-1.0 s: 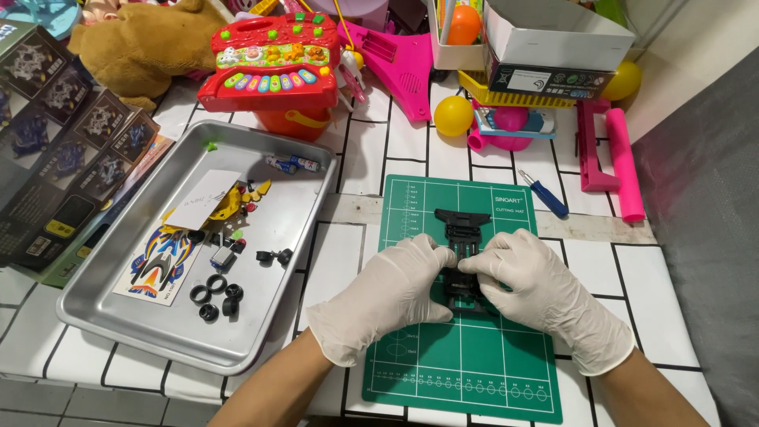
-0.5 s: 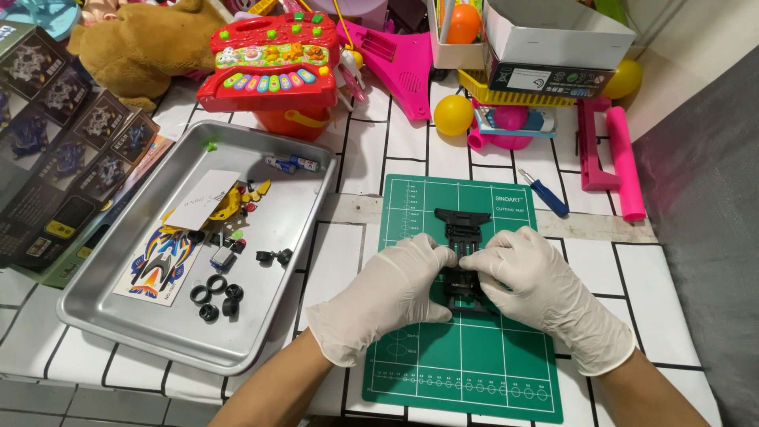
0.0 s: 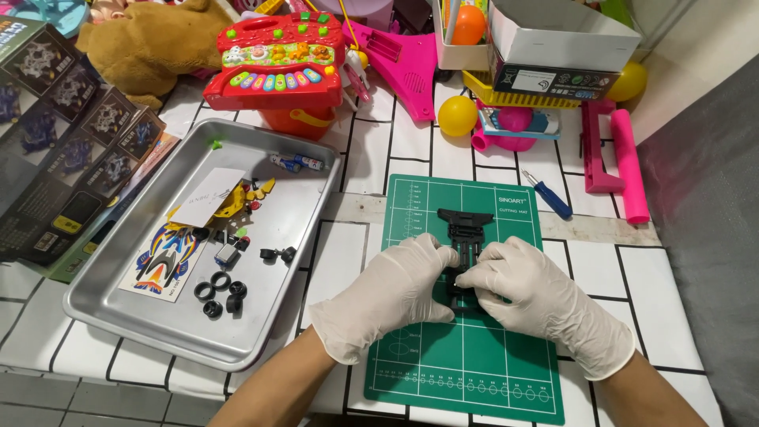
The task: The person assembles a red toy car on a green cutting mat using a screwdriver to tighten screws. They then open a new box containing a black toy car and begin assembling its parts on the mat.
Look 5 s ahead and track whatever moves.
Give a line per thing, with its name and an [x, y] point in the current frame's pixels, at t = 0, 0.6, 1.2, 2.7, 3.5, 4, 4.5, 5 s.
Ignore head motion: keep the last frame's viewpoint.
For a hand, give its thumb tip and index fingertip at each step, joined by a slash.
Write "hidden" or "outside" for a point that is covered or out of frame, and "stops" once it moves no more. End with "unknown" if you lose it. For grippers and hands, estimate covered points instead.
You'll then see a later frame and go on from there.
left hand: [450, 322]/[452, 268] [403, 259]/[413, 242] [267, 255]/[281, 252] [477, 261]/[479, 219] [452, 310]/[455, 235] [442, 317]/[455, 228] [441, 317]/[456, 224] [441, 316]/[455, 219]
right hand: [478, 276]/[458, 284] [499, 244]/[485, 241] [505, 244]/[492, 232] [474, 249]/[471, 234] [476, 261]/[468, 226] [468, 277]/[451, 243] stops

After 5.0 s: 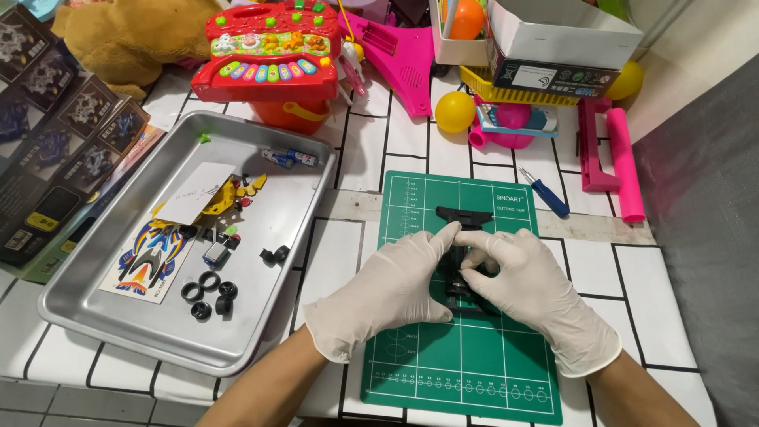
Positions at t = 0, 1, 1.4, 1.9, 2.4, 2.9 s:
right hand: [468, 275]/[450, 243] [465, 275]/[447, 243] [461, 279]/[449, 242] [462, 275]/[448, 244] [465, 264]/[451, 236] [460, 273]/[450, 260]

